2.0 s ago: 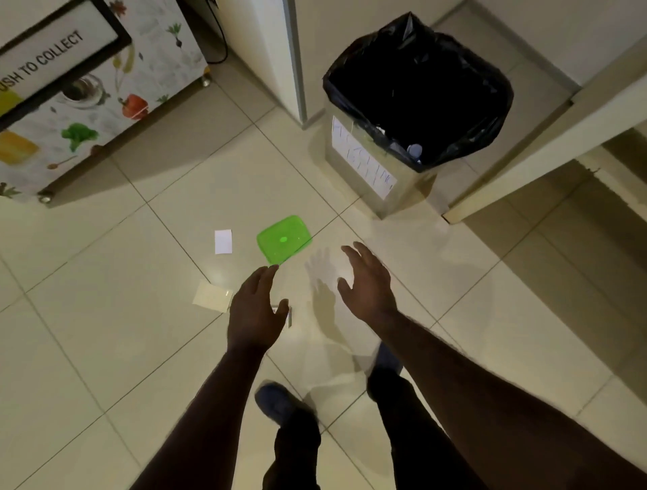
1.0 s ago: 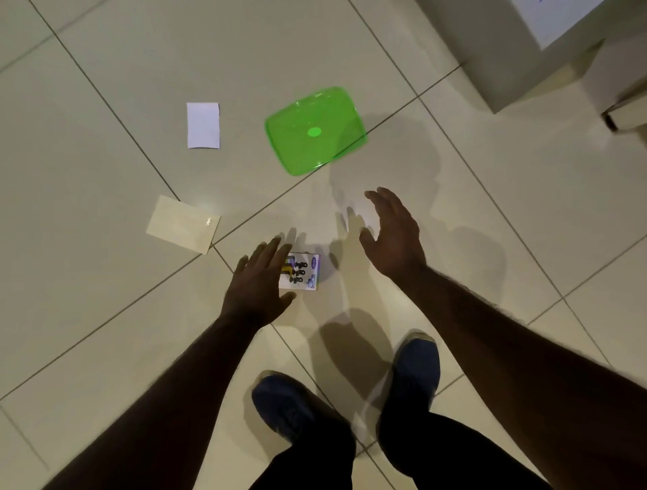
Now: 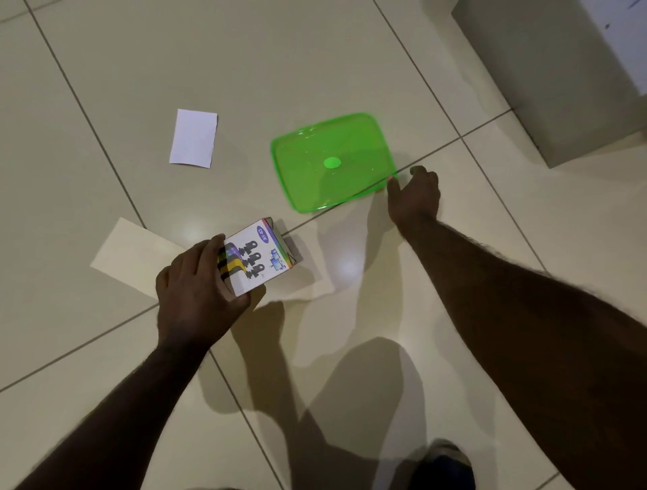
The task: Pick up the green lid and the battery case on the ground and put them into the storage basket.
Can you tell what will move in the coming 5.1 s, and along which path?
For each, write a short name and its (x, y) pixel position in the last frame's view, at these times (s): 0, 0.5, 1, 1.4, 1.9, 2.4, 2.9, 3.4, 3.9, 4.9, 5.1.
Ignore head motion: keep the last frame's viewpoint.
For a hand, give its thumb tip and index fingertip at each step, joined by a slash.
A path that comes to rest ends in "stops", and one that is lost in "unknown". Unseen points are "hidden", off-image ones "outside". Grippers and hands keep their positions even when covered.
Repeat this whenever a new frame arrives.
green plastic lid: (333, 163) (333, 166) (386, 122) hidden hidden hidden hidden hidden hidden hidden hidden
printed white battery box: (252, 258) (236, 240) (179, 190) hidden hidden hidden hidden hidden hidden hidden hidden
left hand: (255, 287)/(220, 240) (237, 272)/(199, 221) (188, 253)/(103, 153) unknown
right hand: (393, 178)/(412, 172) (398, 180)/(403, 179) (484, 182)/(474, 178) unknown

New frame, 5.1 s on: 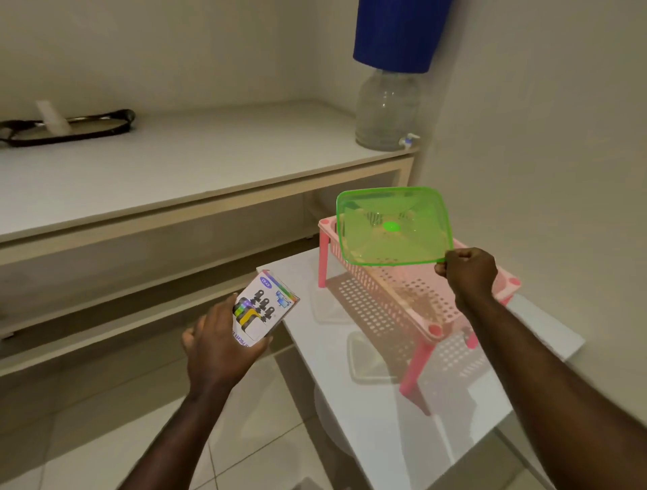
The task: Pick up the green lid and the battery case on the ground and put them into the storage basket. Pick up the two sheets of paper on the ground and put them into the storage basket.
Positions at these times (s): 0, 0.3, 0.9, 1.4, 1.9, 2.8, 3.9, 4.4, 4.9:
green plastic lid: (392, 226) (396, 228) (375, 240) (371, 249) (383, 242) (383, 242) (383, 242) hidden hidden
printed white battery box: (260, 308) (304, 286) (300, 292) (311, 283) (370, 247) (409, 273) (416, 277) hidden hidden
left hand: (272, 339)/(241, 301) (311, 312)/(280, 283) (310, 317)/(275, 296) (320, 308)/(287, 284) (371, 271)/(343, 238) (416, 298)/(377, 264) (323, 352)/(284, 317) outside unknown
right hand: (450, 254)/(447, 256) (442, 240)/(439, 243) (415, 246)/(417, 246) (407, 243)/(416, 248) (389, 226)/(383, 236) (414, 272)/(429, 275) (350, 260)/(351, 249) outside/(109, 460) outside

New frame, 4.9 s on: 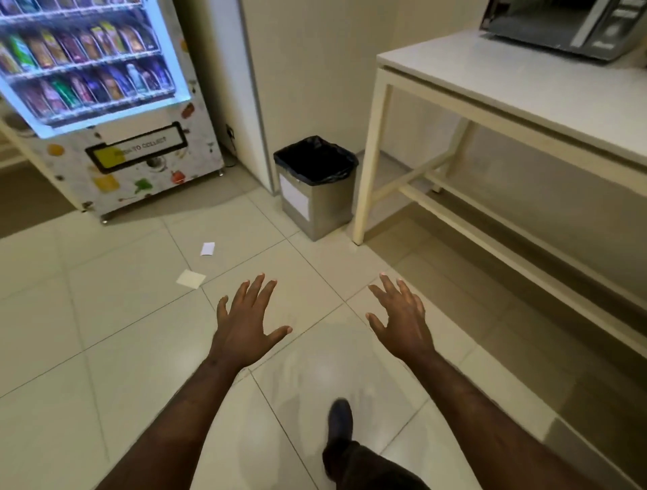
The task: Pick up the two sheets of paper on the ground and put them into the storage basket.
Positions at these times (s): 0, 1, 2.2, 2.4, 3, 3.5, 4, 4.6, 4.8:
beige paper sheet: (191, 279) (191, 279) (191, 279) (191, 279) (191, 279) (191, 279) (186, 278) (180, 263) (175, 259)
left hand: (289, 324)/(271, 278) (138, 220)/(120, 195) (116, 209)/(114, 196) (123, 222)/(121, 211) (161, 261)/(158, 253) (172, 273)/(171, 265) (178, 271)/(177, 261) (174, 259)/(173, 261) (170, 256)/(168, 260)
right hand: (369, 314)/(370, 285) (210, 202)/(212, 182) (166, 202)/(174, 192) (167, 219)/(175, 209) (190, 267)/(197, 259) (190, 282)/(202, 273) (192, 280)/(198, 272) (198, 249)/(202, 253) (204, 251)/(213, 252)

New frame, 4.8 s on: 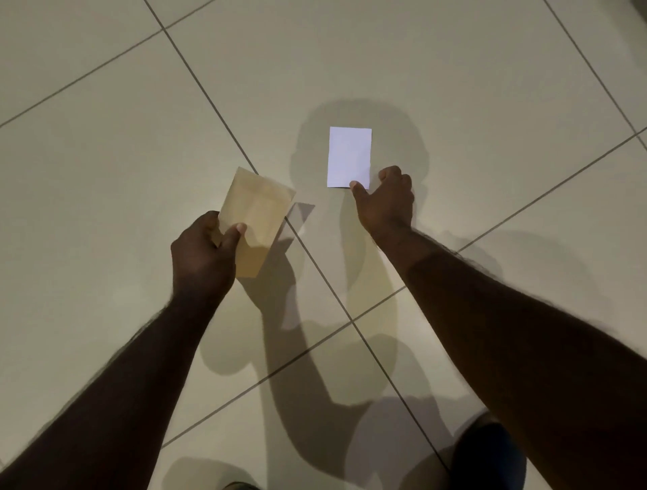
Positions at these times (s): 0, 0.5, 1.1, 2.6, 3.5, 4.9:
small white paper sheet: (350, 157) (353, 156) (368, 163) hidden hidden hidden
left hand: (237, 221)/(231, 234) (227, 221)/(227, 232) (223, 223)/(222, 234) unknown
right hand: (354, 180)/(380, 177) (339, 170)/(377, 167) (353, 179)/(373, 173) unknown

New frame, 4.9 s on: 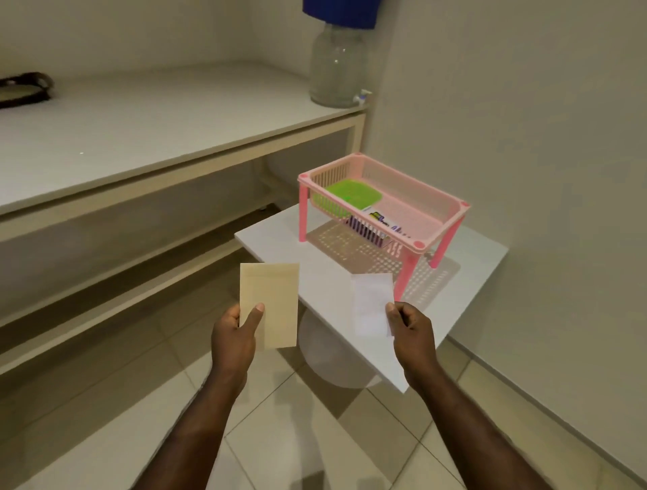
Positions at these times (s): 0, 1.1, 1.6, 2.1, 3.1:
beige paper sheet: (269, 304) (399, 193) (395, 204) (392, 214) (392, 214)
small white paper sheet: (373, 304) (461, 171) (454, 172) (442, 172) (420, 236)
left hand: (263, 299)/(259, 294) (401, 187)/(402, 189) unknown
right hand: (393, 299)/(391, 320) (471, 172)/(465, 179) (465, 173)/(458, 179) (452, 172)/(451, 181) (419, 230)/(411, 222)

